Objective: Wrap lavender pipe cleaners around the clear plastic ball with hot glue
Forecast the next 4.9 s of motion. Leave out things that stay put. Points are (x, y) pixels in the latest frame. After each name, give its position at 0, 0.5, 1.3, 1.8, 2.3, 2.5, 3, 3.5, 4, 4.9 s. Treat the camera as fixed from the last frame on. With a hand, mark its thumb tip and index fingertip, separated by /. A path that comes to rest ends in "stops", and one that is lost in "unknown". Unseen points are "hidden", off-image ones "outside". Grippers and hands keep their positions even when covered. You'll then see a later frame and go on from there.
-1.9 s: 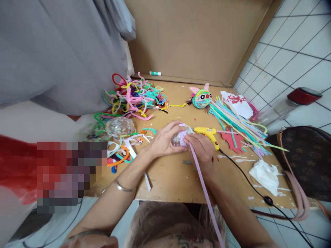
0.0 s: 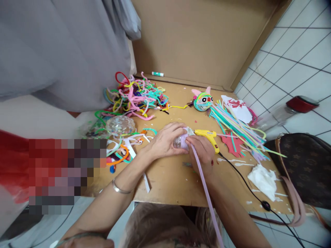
long lavender pipe cleaners: (206, 191) (204, 191) (201, 189) (201, 190) (215, 180) (188, 183) (190, 187) (188, 187) (183, 189) (184, 187)
right hand: (189, 142)/(185, 141) (189, 142)/(184, 140) (188, 141)/(189, 133) (190, 146)/(186, 142) (188, 145)/(186, 140) (186, 146)/(182, 140) (194, 138)/(189, 130) (191, 138)/(186, 131) (188, 134)/(187, 132) (188, 133)/(187, 131)

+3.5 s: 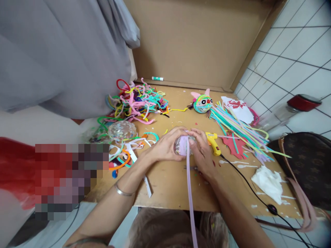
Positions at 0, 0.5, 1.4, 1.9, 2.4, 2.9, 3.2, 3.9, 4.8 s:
long lavender pipe cleaners: (190, 192) (184, 193) (186, 191) (189, 192) (170, 193) (178, 195) (209, 192) (225, 190) (192, 190)
left hand: (184, 157)/(190, 136) (185, 158)/(190, 137) (184, 157)/(190, 134) (185, 158)/(189, 136) (183, 152)/(183, 132) (186, 155)/(188, 136) (185, 155)/(189, 136) (185, 155)/(187, 135) (183, 148)/(181, 130)
right hand: (191, 141)/(186, 134) (188, 137)/(188, 135) (188, 136)/(188, 135) (188, 135)/(188, 134) (198, 134)/(199, 133) (187, 144)/(186, 140) (193, 141)/(190, 142) (190, 140)/(189, 137) (202, 134)/(199, 134)

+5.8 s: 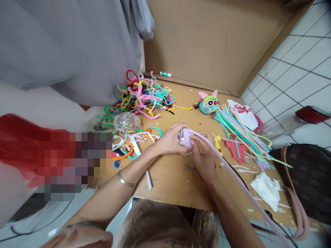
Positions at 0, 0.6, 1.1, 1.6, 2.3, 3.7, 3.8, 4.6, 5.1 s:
long lavender pipe cleaners: (236, 178) (228, 184) (232, 184) (240, 184) (239, 189) (217, 189) (218, 189) (222, 191) (217, 193)
left hand: (189, 150)/(189, 129) (185, 138)/(188, 130) (184, 139)/(187, 131) (187, 139)/(187, 132) (189, 142)/(189, 133) (188, 145)/(190, 134) (188, 145)/(190, 134) (190, 144)/(189, 132) (189, 142)/(188, 132)
right hand: (193, 142)/(189, 138) (192, 141)/(191, 139) (194, 144)/(192, 142) (190, 144)/(191, 141) (191, 145)/(193, 144) (190, 138)/(199, 138) (190, 138)/(199, 137) (189, 139)/(198, 138) (189, 137)/(196, 136)

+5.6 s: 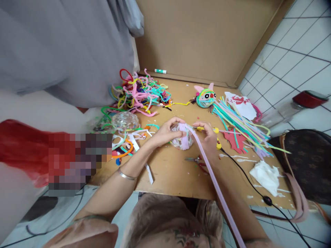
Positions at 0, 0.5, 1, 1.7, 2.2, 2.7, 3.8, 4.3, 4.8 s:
long lavender pipe cleaners: (215, 181) (215, 180) (203, 180) (229, 177) (178, 184) (168, 181) (171, 180) (184, 182) (169, 181)
yellow hot glue gun: (213, 131) (213, 131) (213, 131) (213, 131) (213, 131) (213, 131) (213, 131) (212, 131) (227, 121)
right hand: (190, 130)/(192, 127) (191, 129)/(188, 129) (190, 128)/(187, 130) (197, 125)/(195, 123) (215, 123)/(214, 125) (183, 145)/(189, 125) (216, 125)/(218, 128) (208, 135)/(216, 135) (213, 127)/(220, 126)

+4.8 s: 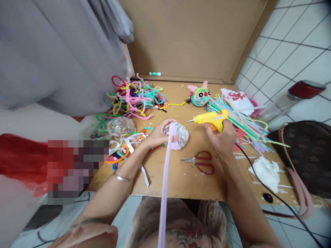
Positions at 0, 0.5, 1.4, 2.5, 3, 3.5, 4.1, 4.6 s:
long lavender pipe cleaners: (165, 183) (164, 182) (167, 183) (161, 184) (153, 183) (160, 184) (164, 185) (167, 185)
yellow hot glue gun: (212, 119) (205, 122) (202, 122) (204, 122) (206, 121) (211, 119) (203, 123) (202, 123)
right hand: (207, 125)/(215, 124) (204, 129)/(210, 130) (204, 129)/(207, 128) (205, 129)/(208, 129) (206, 129)/(211, 131) (208, 128)/(217, 131) (203, 130)/(208, 132) (203, 130)/(208, 132)

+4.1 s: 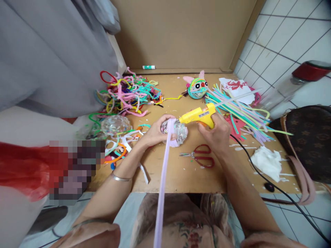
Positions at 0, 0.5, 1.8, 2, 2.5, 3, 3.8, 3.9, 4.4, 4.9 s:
long lavender pipe cleaners: (163, 181) (166, 181) (172, 181) (182, 180) (224, 167) (223, 165) (226, 170) (225, 171) stops
yellow hot glue gun: (200, 115) (199, 115) (203, 121) stops
right hand: (201, 123)/(206, 125) (201, 123)/(206, 125) (201, 124)/(208, 125) (201, 121)/(211, 119) (185, 130)/(179, 129) (185, 132)/(180, 130) (182, 134)/(176, 134) stops

